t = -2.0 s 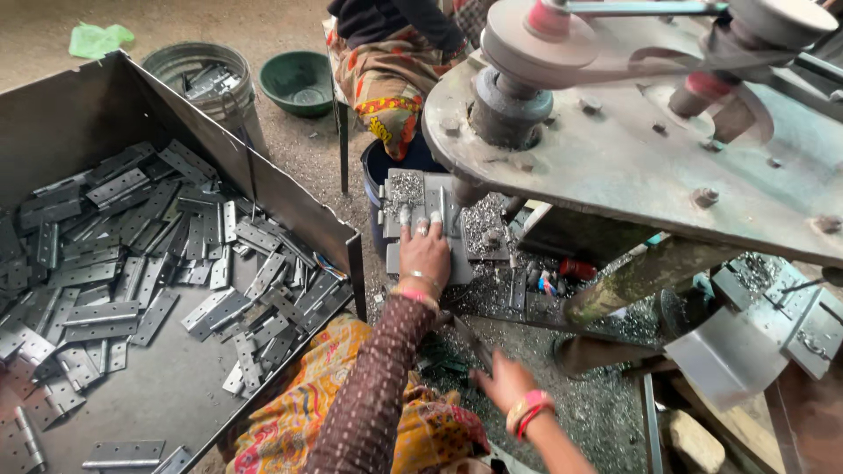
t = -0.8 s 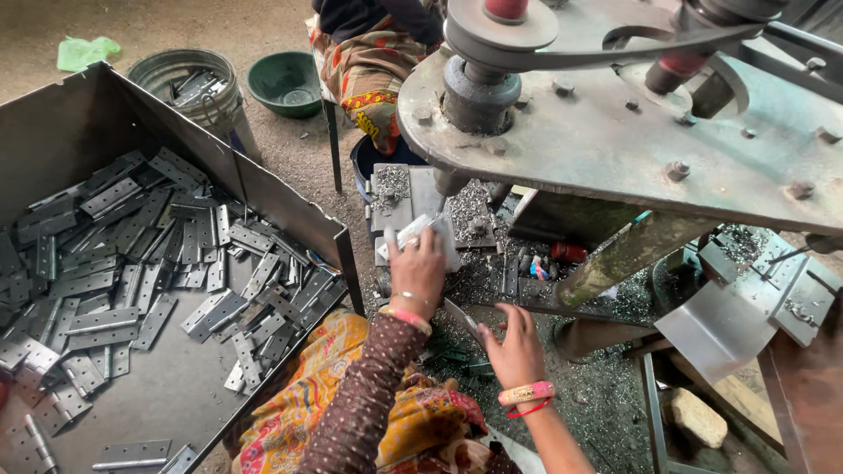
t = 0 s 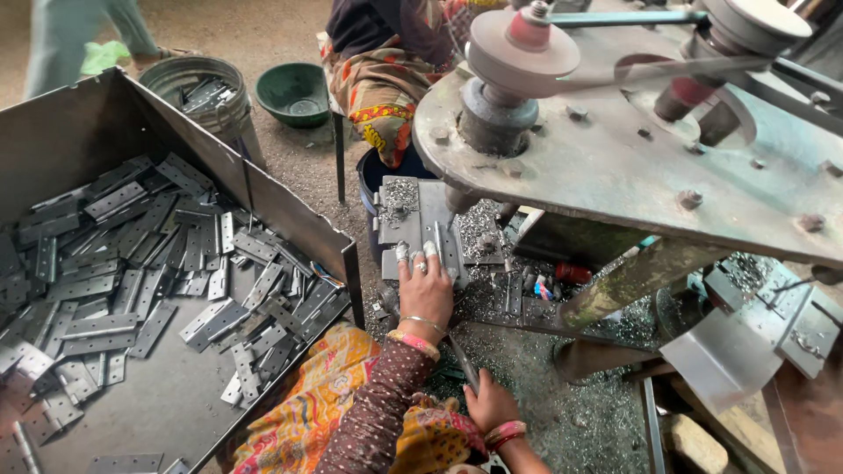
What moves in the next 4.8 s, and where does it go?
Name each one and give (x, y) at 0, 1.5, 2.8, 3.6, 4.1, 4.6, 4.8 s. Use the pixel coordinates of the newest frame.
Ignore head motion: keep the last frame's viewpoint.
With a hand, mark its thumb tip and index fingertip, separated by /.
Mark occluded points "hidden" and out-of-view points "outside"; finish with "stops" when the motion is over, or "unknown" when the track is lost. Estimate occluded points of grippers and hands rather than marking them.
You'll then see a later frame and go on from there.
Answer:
metal drill press lever handle: (464, 362) (472, 360) (493, 355) (511, 338) (522, 326) (486, 329) (479, 331)
steel butt hinge: (440, 250) (432, 209) (438, 198) stops
steel butt hinge: hidden hidden hidden hidden hidden (336, 249) (426, 252)
left hand: (443, 276)/(436, 265) (439, 254)/(436, 246) (437, 258)/(430, 244) (209, 235)/(197, 218) (192, 312)/(178, 303) (324, 257)/(319, 243) (425, 272)/(415, 254)
right hand: (466, 383)/(481, 372) (472, 384)/(486, 379) (490, 371)/(503, 365) unknown

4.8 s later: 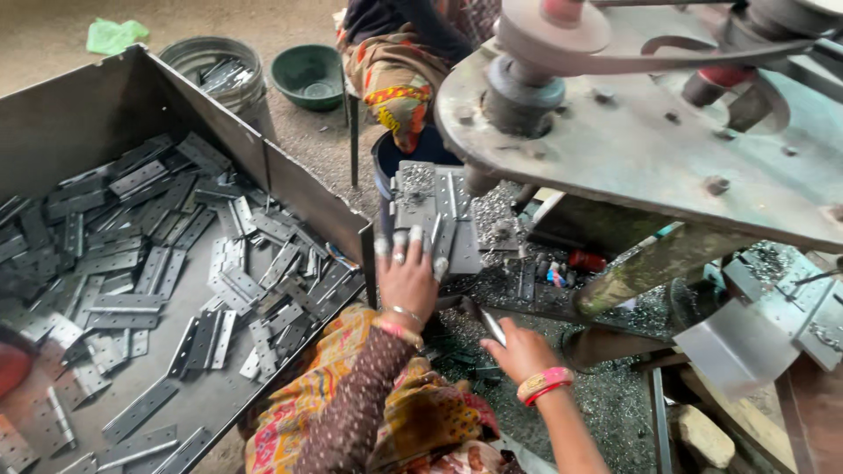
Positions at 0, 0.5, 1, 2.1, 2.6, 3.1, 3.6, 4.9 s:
steel butt hinge: (437, 241) (451, 230) (453, 232) (449, 204) (452, 192) (454, 226) (455, 230) (452, 222)
left hand: (435, 262)/(426, 243) (451, 258)/(446, 236) (454, 259)/(447, 241) (455, 244)/(448, 235) (450, 234)/(447, 229) (457, 265)/(450, 255) (470, 260)/(469, 249) (456, 247)/(449, 231)
right hand: (484, 342)/(503, 332) (482, 350)/(499, 341) (482, 360)/(502, 354) (486, 364)/(500, 359) (486, 366)/(504, 363) (495, 341)/(510, 331) (498, 332)/(516, 315) (485, 370)/(498, 360)

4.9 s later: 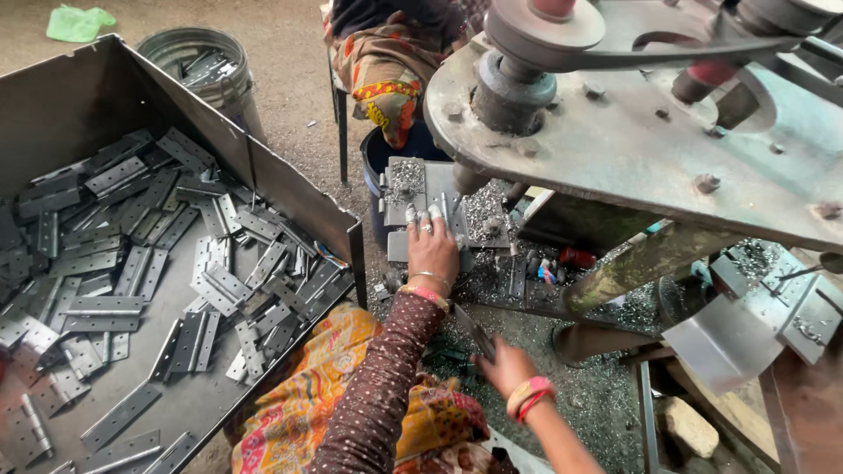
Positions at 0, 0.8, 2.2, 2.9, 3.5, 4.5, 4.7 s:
metal drill press lever handle: (476, 334) (473, 346) (492, 317) (482, 336) (475, 346) stops
steel butt hinge: (445, 219) (445, 202) (443, 191) (443, 191) (443, 191) hidden hidden
steel butt hinge: (173, 346) (173, 346) (182, 285) (453, 254) (447, 235) (446, 206) (444, 197)
left hand: (449, 244)/(442, 228) (446, 250)/(442, 238) (199, 298)/(178, 289) (457, 287)/(447, 270) (447, 256)/(443, 240) (444, 244)/(441, 238) (444, 234)/(440, 229)
right hand: (477, 367)/(491, 358) (469, 373)/(482, 372) (491, 340)/(510, 340) (475, 352)/(497, 346) (477, 370)/(490, 358) (477, 370)/(494, 368) (476, 373)/(489, 370)

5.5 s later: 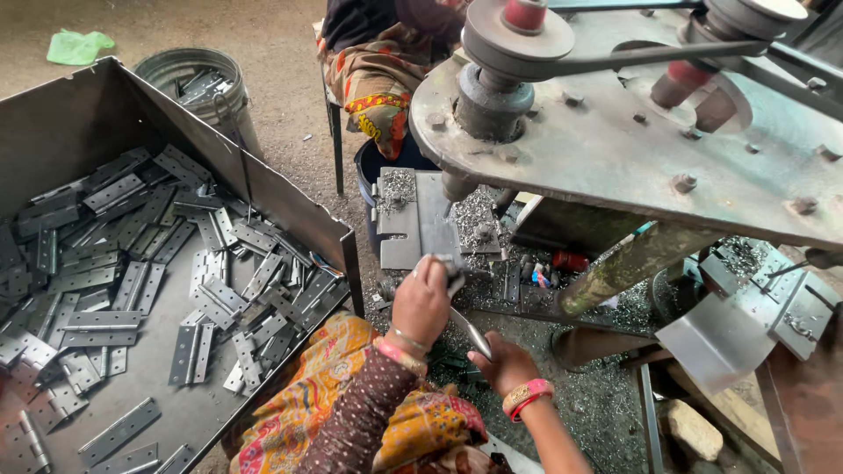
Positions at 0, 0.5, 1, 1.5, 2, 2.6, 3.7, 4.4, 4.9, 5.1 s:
metal drill press lever handle: (473, 334) (474, 334) (471, 355) (471, 353) (474, 353) (479, 358) (488, 331) (480, 335) (475, 351) (481, 334)
steel butt hinge: (445, 267) (417, 240) (440, 236) (439, 223) (432, 213) (435, 202) (438, 183) stops
steel butt hinge: (192, 354) (192, 354) (192, 354) (192, 354) (192, 354) (192, 354) (319, 239) (448, 240) (445, 232) (445, 215)
left hand: (457, 276)/(443, 272) (436, 263)/(410, 249) (443, 261)/(437, 245) (441, 251)/(440, 245) (439, 243)/(438, 234) (450, 243)/(449, 238) (340, 270)/(337, 254) (455, 264)/(443, 244) (449, 261)/(443, 250) (450, 246)/(445, 238)
right hand: (472, 354)/(487, 348) (474, 358)/(492, 345) (472, 374)/(483, 368) (474, 374)/(487, 366) (474, 374)/(488, 369) (479, 375)/(492, 371) (488, 346)/(502, 333) (480, 354)/(493, 338) (475, 372)/(487, 366) (485, 361)/(498, 354)

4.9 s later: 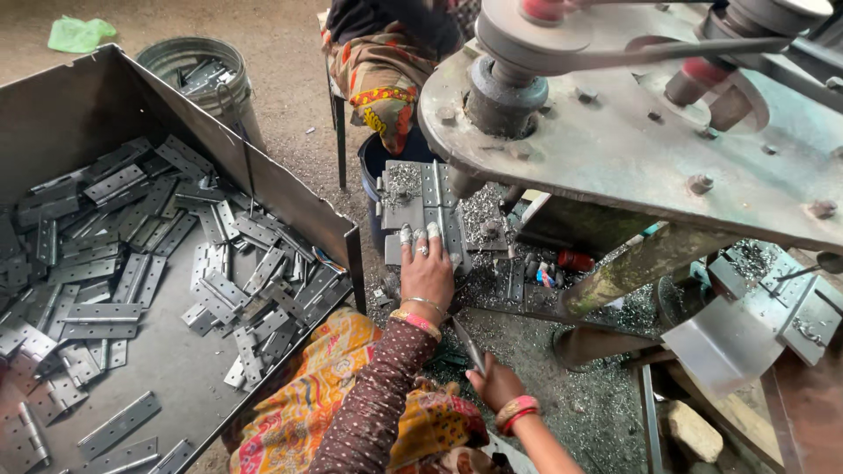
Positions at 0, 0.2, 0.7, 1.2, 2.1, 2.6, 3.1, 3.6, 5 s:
metal drill press lever handle: (470, 348) (476, 332) (477, 333) (478, 334) (477, 346) (480, 332) (479, 326) (473, 344) (482, 332)
steel butt hinge: (441, 229) (442, 212) (443, 220) (441, 210) (440, 198) (452, 271) (432, 237) (446, 233) (442, 207)
left hand: (445, 258)/(440, 246) (447, 242)/(442, 234) (448, 253)/(440, 245) (446, 241)/(439, 232) (441, 229)/(440, 227) (461, 285)/(460, 275) (446, 266)/(422, 238) (447, 263)/(444, 246) (446, 238)/(442, 230)
right hand: (469, 370)/(482, 363) (480, 359)/(493, 352) (476, 361)/(494, 356) (479, 361)/(495, 357) (474, 369)/(495, 370) (493, 328)/(515, 310) (493, 334)/(507, 317) (470, 363)/(485, 355) (483, 356)/(503, 354)

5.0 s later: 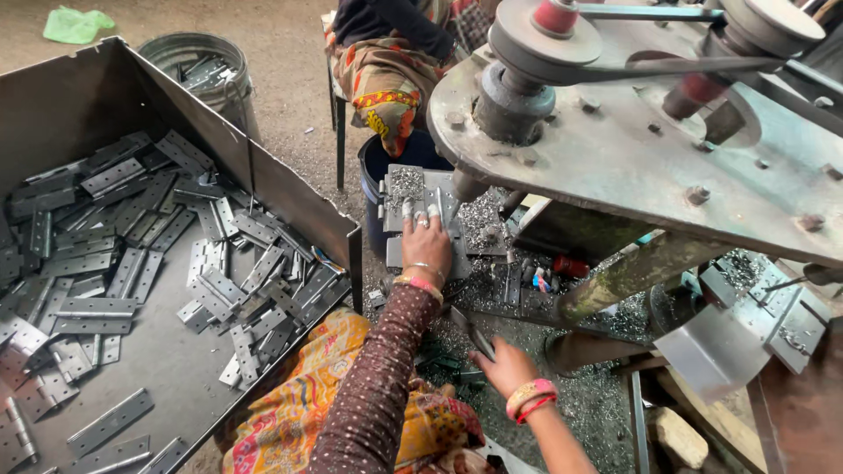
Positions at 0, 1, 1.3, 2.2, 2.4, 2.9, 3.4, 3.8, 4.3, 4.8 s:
metal drill press lever handle: (476, 336) (485, 344) (491, 325) (492, 325) (491, 328) (480, 329) (474, 331) (473, 332) (475, 329) (464, 351)
steel butt hinge: (440, 211) (441, 188) stops
steel butt hinge: hidden hidden hidden hidden (236, 249) (332, 202) (424, 243) (425, 239) (442, 259) (442, 230)
left hand: (443, 241)/(439, 233) (398, 245)/(393, 230) (277, 245)/(264, 234) (273, 258)/(268, 251) (257, 261)/(259, 252) (316, 228)/(318, 204) (414, 258)/(408, 233) (414, 254)/(414, 234) (450, 288)/(436, 262) (442, 253)/(437, 233)
right hand: (476, 359)/(495, 357) (476, 363)/(490, 357) (488, 344)/(503, 347) (488, 347)/(504, 349) (484, 347)/(502, 352) (478, 353)/(499, 350) (472, 353)/(492, 352) (470, 351)/(491, 350) (470, 353)/(492, 347) (465, 366)/(478, 365)

